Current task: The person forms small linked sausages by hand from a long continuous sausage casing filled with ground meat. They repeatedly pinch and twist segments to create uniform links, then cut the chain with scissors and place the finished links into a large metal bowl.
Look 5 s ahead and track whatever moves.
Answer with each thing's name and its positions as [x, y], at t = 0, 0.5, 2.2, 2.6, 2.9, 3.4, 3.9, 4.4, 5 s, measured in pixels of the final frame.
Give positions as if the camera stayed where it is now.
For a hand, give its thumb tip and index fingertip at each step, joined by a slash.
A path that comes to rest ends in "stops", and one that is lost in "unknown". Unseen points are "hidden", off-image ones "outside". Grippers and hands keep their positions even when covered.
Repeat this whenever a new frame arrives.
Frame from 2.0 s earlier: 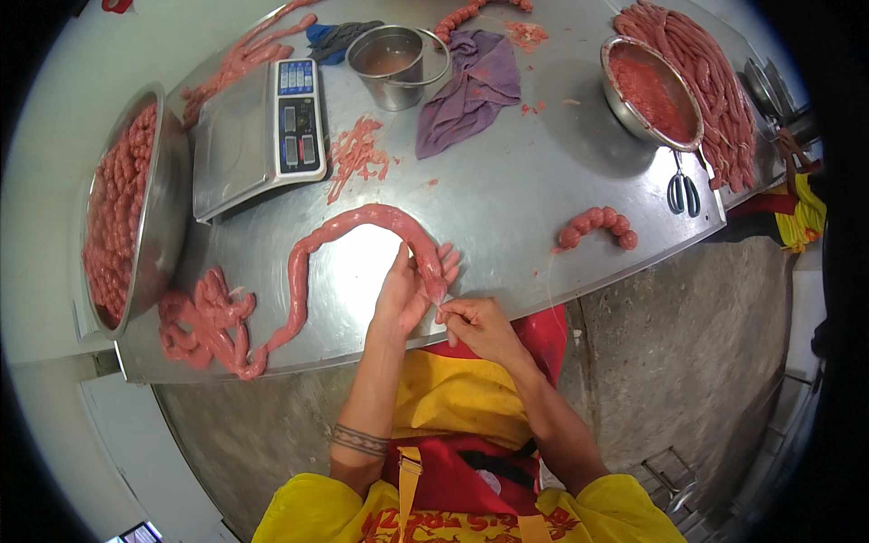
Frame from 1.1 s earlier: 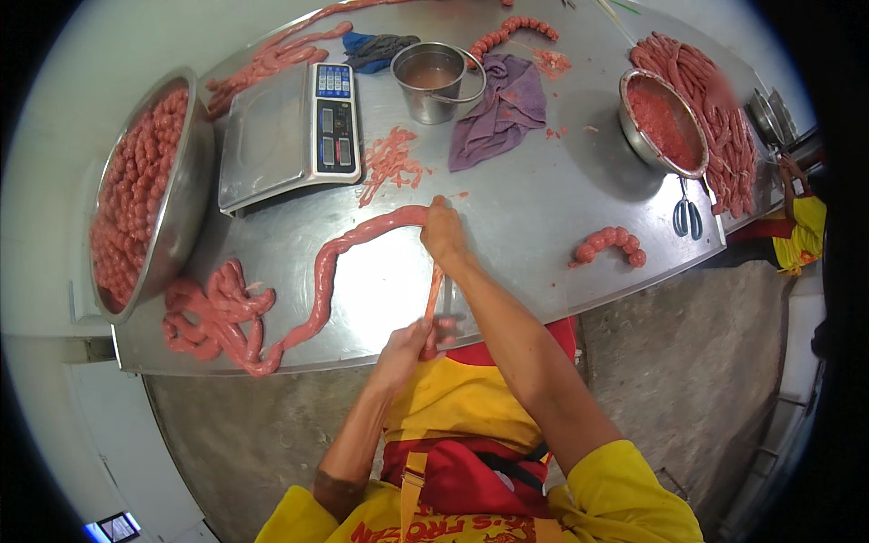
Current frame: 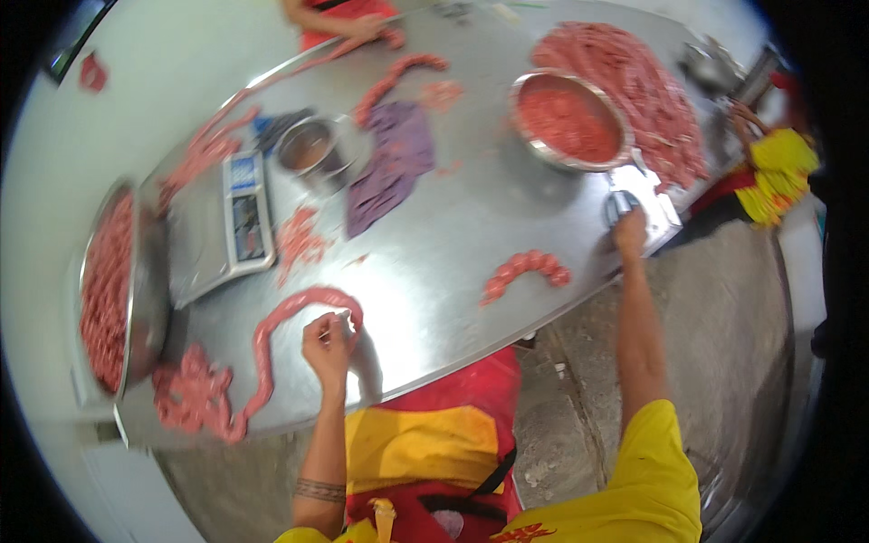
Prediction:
long filled sausage casing: [262, 339] [265, 342] [260, 345] [260, 345] [260, 345] [260, 345] [262, 351] [261, 350] [273, 356]
dark-handled scissors: [621, 202] [609, 198] [488, 337] [590, 218] [602, 213] stops
thin white string: hidden hidden hidden hidden hidden [507, 403] [375, 391] [415, 368] [562, 339]
left hand: [342, 312]/[338, 310] [368, 315]/[367, 316] [304, 332]/[310, 331] [312, 277]/[307, 266] [340, 339]/[338, 333] [483, 421]/[491, 424] [346, 352]/[327, 352] [351, 351]/[355, 354] [420, 333]/[427, 340]
right hand: [626, 216]/[633, 211] [607, 207]/[629, 210] [491, 347]/[493, 340] [594, 231]/[612, 231] [598, 233]/[607, 234] [520, 400]/[516, 389] [384, 394]/[377, 385] [466, 380]/[459, 384] [658, 342]/[656, 348]

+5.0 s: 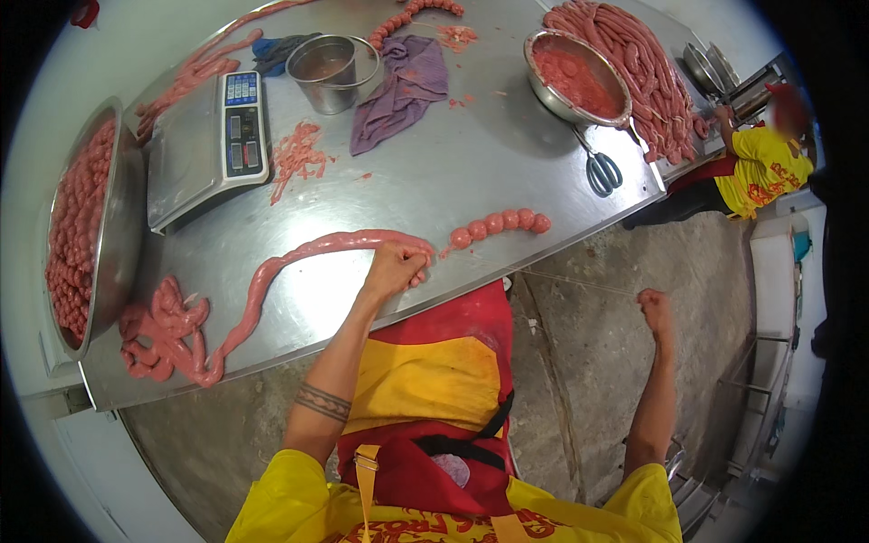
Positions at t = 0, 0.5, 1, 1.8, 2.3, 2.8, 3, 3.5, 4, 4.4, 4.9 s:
long filled sausage casing: [262, 278] [273, 276] [278, 278] [276, 278] [288, 276] [280, 279] [280, 278] [277, 278] [275, 287] [272, 284] [275, 279]
thin white string: [557, 278] [562, 279] [485, 265] [504, 259] [479, 275] [453, 291] [452, 291] [469, 279] [452, 286] [445, 307] [472, 291]
left hand: [421, 259]/[427, 267] [436, 267]/[443, 275] [429, 272]/[435, 276] [438, 266]/[442, 274] [418, 272]/[435, 261] [445, 268]/[428, 271] [432, 264]/[428, 269] [395, 272]/[400, 288] [427, 283]/[436, 268] [436, 284]/[428, 291] [418, 282]/[424, 293]
right hand: [640, 297]/[638, 303] [633, 291]/[634, 286] [560, 236]/[564, 215] [557, 236]/[552, 240] [522, 295]/[517, 305] [467, 306]/[455, 308] [468, 309]/[455, 307] [514, 283]/[509, 284] [470, 271]/[458, 257] [467, 324]/[456, 322] [511, 301]/[508, 304]

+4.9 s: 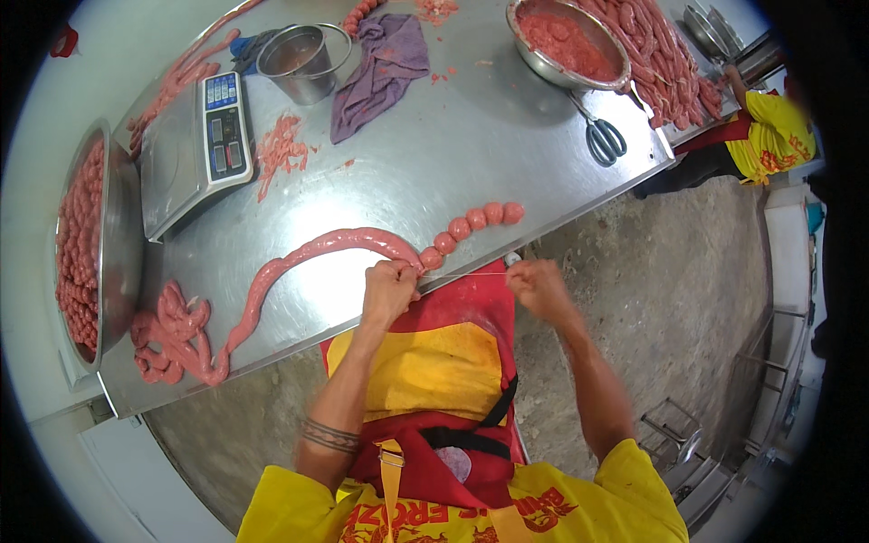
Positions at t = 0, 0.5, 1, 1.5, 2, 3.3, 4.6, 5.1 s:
long filled sausage casing: [265, 277] [260, 284] [264, 280] [265, 278] [262, 283] [264, 282] [235, 266] [309, 289]
short chain of sausage links: [470, 223] [470, 223] [470, 223] [470, 223] [470, 223] [470, 223] [444, 208] [462, 149]
thin white string: [468, 274] [434, 288] [449, 304] [457, 277] [407, 299] [412, 325] hidden [465, 218]
left hand: [412, 267]/[419, 278] [417, 309]/[438, 293] [416, 277]/[421, 284] [387, 278]/[396, 285] [377, 281]/[377, 274] [401, 301]/[391, 291] [212, 286]/[205, 285] [317, 307]/[299, 282]
right hand: [510, 283]/[508, 286] [448, 301]/[441, 296] [493, 319]/[485, 314] [506, 278]/[504, 280] [425, 307]/[414, 302] [431, 348]/[421, 341] [486, 184]/[478, 170] [338, 264]/[315, 232]

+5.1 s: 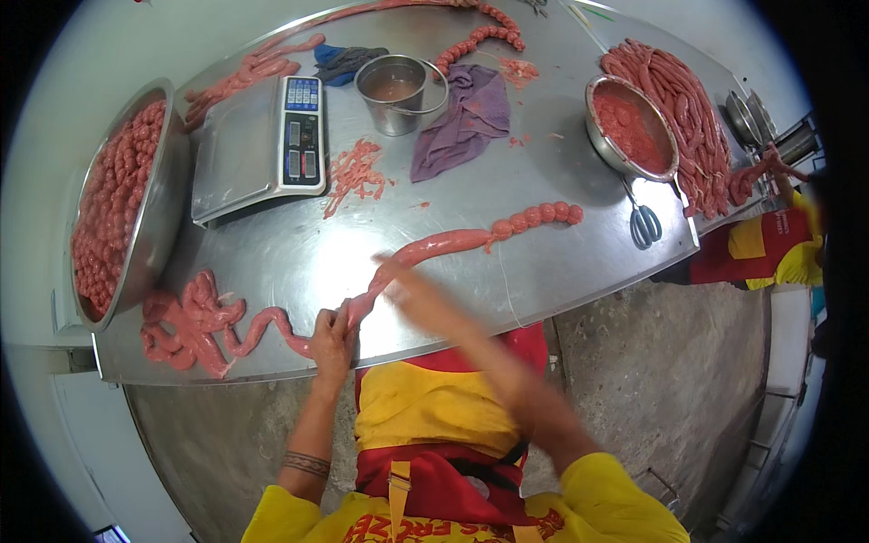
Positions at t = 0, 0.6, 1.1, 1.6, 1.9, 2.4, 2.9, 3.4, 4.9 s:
purple cloth: [464, 118] [464, 118] [464, 118] [464, 118] [464, 129] [526, 132] [535, 134] stops
left hand: [355, 331]/[343, 304] [348, 340]/[343, 314] [406, 278]/[408, 256] [370, 227]/[369, 221] [402, 99]/[400, 101] [393, 99]/[394, 102] [372, 94]/[372, 91] [552, 151]/[554, 125] [412, 284]/[407, 264]
right hand: [393, 296]/[377, 262] [458, 249]/[463, 226] [581, 300]/[578, 293] [497, 134]/[495, 128] [467, 117]/[474, 100] [564, 137]/[570, 127] [498, 98]/[505, 99] [589, 246]/[582, 235] [449, 210]/[446, 209]

